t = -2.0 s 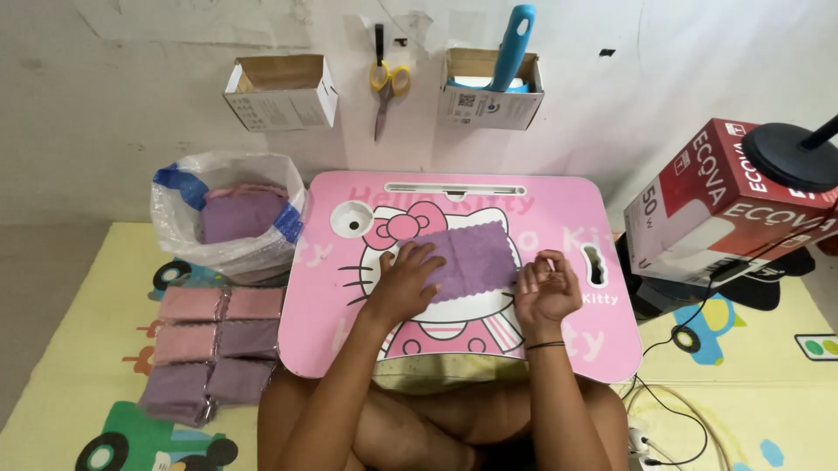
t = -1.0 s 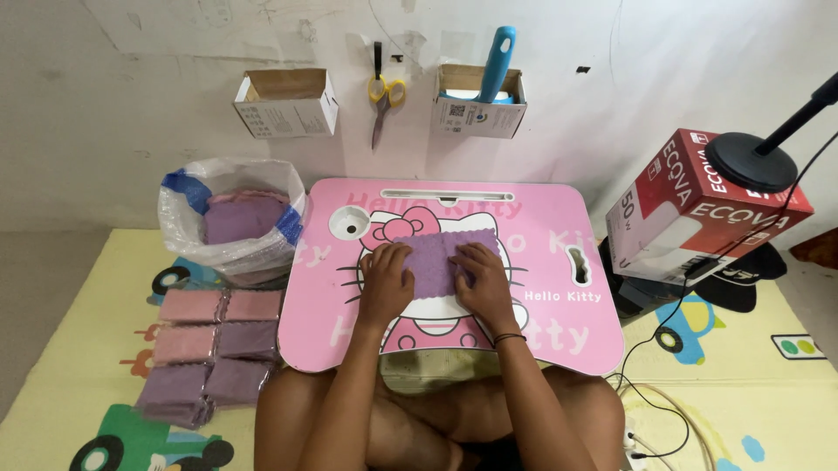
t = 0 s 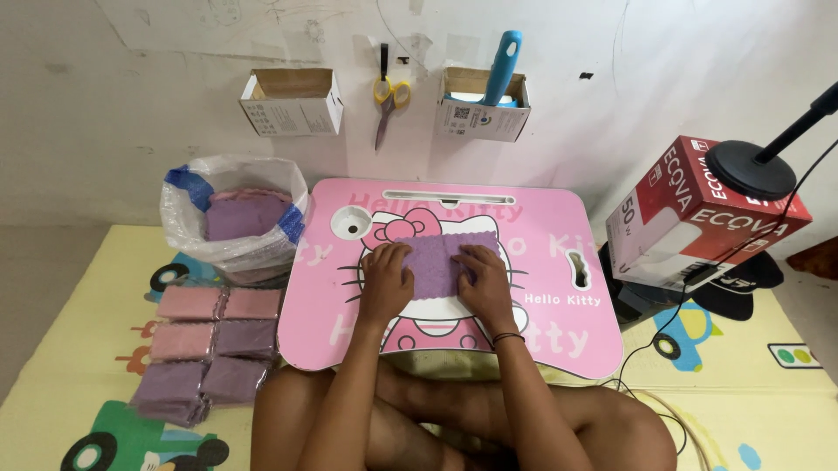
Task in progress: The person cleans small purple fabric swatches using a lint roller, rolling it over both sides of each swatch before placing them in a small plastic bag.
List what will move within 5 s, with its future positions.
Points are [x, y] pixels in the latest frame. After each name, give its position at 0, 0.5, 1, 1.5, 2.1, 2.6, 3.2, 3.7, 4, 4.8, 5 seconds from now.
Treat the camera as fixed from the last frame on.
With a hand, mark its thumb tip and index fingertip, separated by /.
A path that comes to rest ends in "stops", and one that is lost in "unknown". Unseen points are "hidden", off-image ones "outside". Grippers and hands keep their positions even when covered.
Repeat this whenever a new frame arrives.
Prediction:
purple and grey fabric swatch: [445, 266] [443, 266] [441, 265] [447, 260] [450, 254] [450, 254] [439, 242] stops
blue-handled lint roller: [496, 88] [496, 88] [496, 88] [496, 88] [496, 88] [496, 88] [496, 88] [507, 69] [523, 88] [469, 247] [460, 248]
left hand: [408, 269]/[414, 250] [406, 270]/[412, 251] [402, 268]/[409, 249] [403, 264]/[408, 249] [399, 267]/[406, 246] [400, 266]/[407, 246] [399, 264]/[407, 243] [398, 266]/[405, 243] [395, 265]/[403, 242] stops
right hand: [463, 276]/[452, 261] [463, 273]/[451, 260] [460, 271]/[450, 261] [461, 271]/[453, 261] [464, 270]/[457, 254] [466, 269]/[458, 255] [531, 100]/[502, 81] [529, 61]/[509, 66] [539, 77]/[533, 68] [490, 241]/[473, 237] [482, 241]/[465, 238]

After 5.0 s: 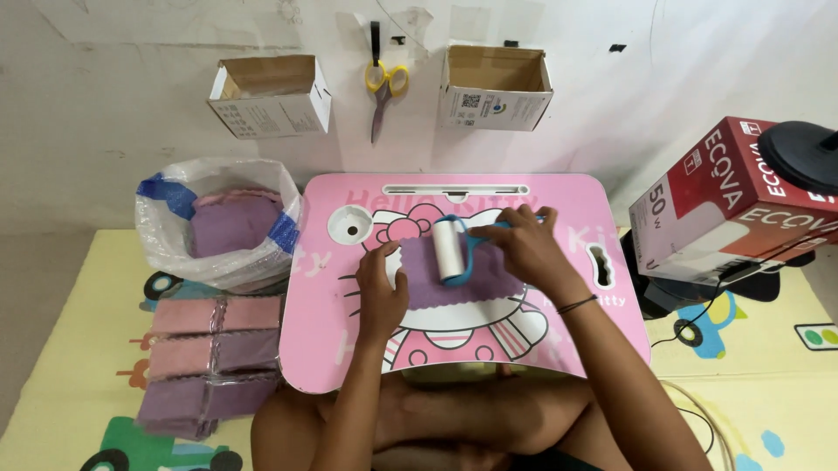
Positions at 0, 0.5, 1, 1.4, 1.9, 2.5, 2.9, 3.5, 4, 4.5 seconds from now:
blue-handled lint roller: [470, 245] [454, 248] [439, 251] [499, 244] [537, 247] [437, 260] [432, 261] [542, 259] [503, 275] [473, 283]
left hand: [401, 272]/[401, 243] [390, 264]/[390, 245] [388, 264]/[389, 246] [418, 278]/[418, 258] [433, 301]/[425, 267] [373, 260]/[385, 237] [370, 261]/[384, 235] [416, 280]/[418, 256] [414, 281]/[415, 256] [381, 263]/[397, 251]
right hand: [495, 240]/[477, 237] [474, 243]/[460, 243] [460, 248]/[445, 244] [520, 244]/[502, 235] [562, 244]/[545, 239] [463, 262]/[441, 258] [456, 262]/[437, 261] [572, 260]/[551, 256] [524, 273]/[508, 273] [498, 281]/[475, 281]

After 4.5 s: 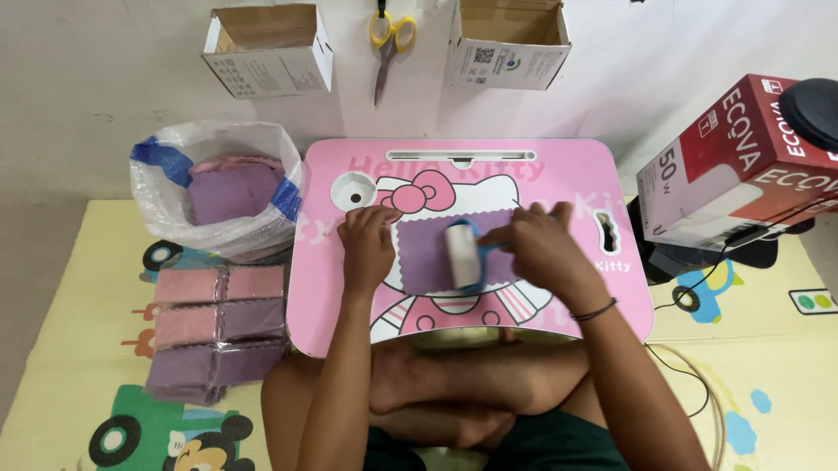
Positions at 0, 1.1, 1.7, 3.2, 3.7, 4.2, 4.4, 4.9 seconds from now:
blue-handled lint roller: [481, 251] [451, 266] [562, 268] [505, 214] [530, 273] [491, 271] [470, 221] [502, 279]
left hand: [387, 231]/[403, 219] [398, 231]/[408, 228] [416, 237]/[421, 229] [419, 238]/[419, 230] [417, 237]/[420, 229] [411, 234]/[417, 228] [407, 234]/[413, 225] [405, 231]/[409, 226]
right hand: [509, 250]/[485, 250] [483, 266]/[460, 267] [594, 278]/[571, 266] [525, 218]/[514, 205] [553, 281]/[540, 271] [521, 267]/[512, 268] [490, 229]/[478, 219] [526, 291]/[510, 279]

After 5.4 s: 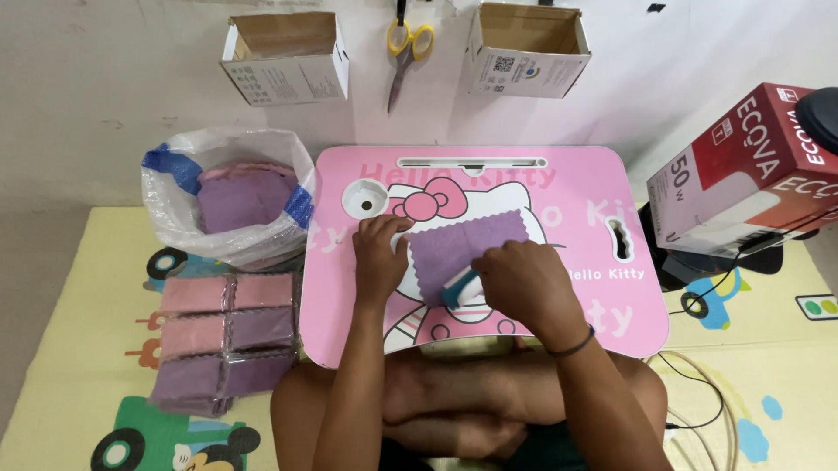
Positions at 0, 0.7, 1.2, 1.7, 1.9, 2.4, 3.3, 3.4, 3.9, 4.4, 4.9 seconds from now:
blue-handled lint roller: [469, 283] [432, 229] [459, 286] [441, 220] [472, 216] [462, 237] [502, 239] [463, 248] [560, 237] [487, 271] [452, 280]
left hand: [405, 239]/[414, 229] [377, 228]/[393, 215] [378, 232]/[391, 215] [407, 247]/[406, 210] [413, 249]/[416, 218] [419, 234]/[412, 215] [410, 250]/[410, 210] [399, 245]/[405, 210] [427, 244]/[413, 215] [420, 239]/[414, 220] [417, 232]/[414, 227]
right hand: [497, 271]/[491, 276] [451, 244]/[437, 228] [475, 305]/[470, 285] [463, 231]/[453, 224] [504, 227]/[484, 213] [498, 243]/[471, 232] [537, 234]/[505, 236] [501, 239]/[465, 244] [602, 234]/[572, 235] [520, 269]/[491, 275] [497, 282]/[466, 287]

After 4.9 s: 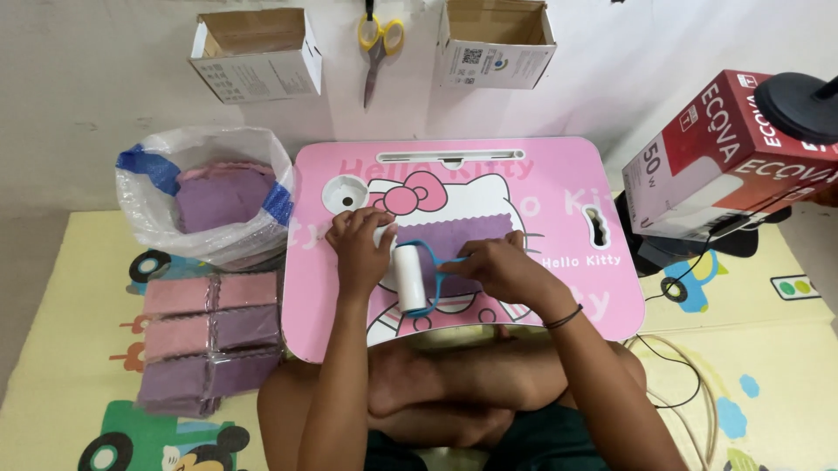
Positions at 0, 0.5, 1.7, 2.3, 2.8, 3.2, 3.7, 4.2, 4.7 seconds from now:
blue-handled lint roller: [432, 272] [561, 263] [487, 204] [492, 268] [463, 249] [478, 267] [432, 220] [445, 269] [384, 221]
left hand: [397, 227]/[394, 222] [402, 235]/[395, 225] [389, 234]/[394, 227] [391, 236]/[395, 229] [390, 235]/[396, 230] [391, 237]/[397, 232] [391, 235]/[395, 229] [391, 235]/[391, 224] [349, 228]/[362, 213]
right hand: [477, 272]/[446, 279] [599, 268]/[578, 272] [503, 220]/[499, 207] [514, 263]/[522, 274] [490, 226]/[495, 232] [498, 263]/[503, 269] [449, 222]/[458, 229] [453, 238]/[464, 240] [401, 227]/[405, 226]

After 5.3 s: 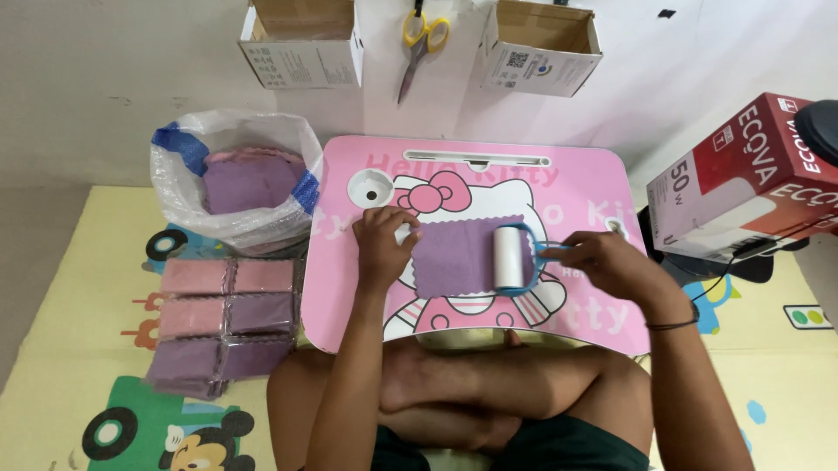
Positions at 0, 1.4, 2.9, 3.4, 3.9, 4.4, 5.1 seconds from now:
purple and grey fabric swatch: [471, 256] [471, 256] [471, 256] [467, 255] [462, 250] [529, 158] [478, 205]
blue-handled lint roller: [532, 256] [545, 288] [518, 226] [580, 220] stops
left hand: [420, 236]/[419, 229] [430, 239]/[428, 234] [421, 230]/[421, 227] [422, 229]/[419, 220] [421, 218]/[415, 216] [508, 153]/[512, 146] [463, 261]/[457, 238]
right hand: [568, 267]/[549, 263] [578, 275]/[574, 278] [543, 249]/[537, 233] [607, 230]/[601, 209] [589, 235]/[597, 215] [588, 234]/[598, 214] [580, 240]/[592, 214]

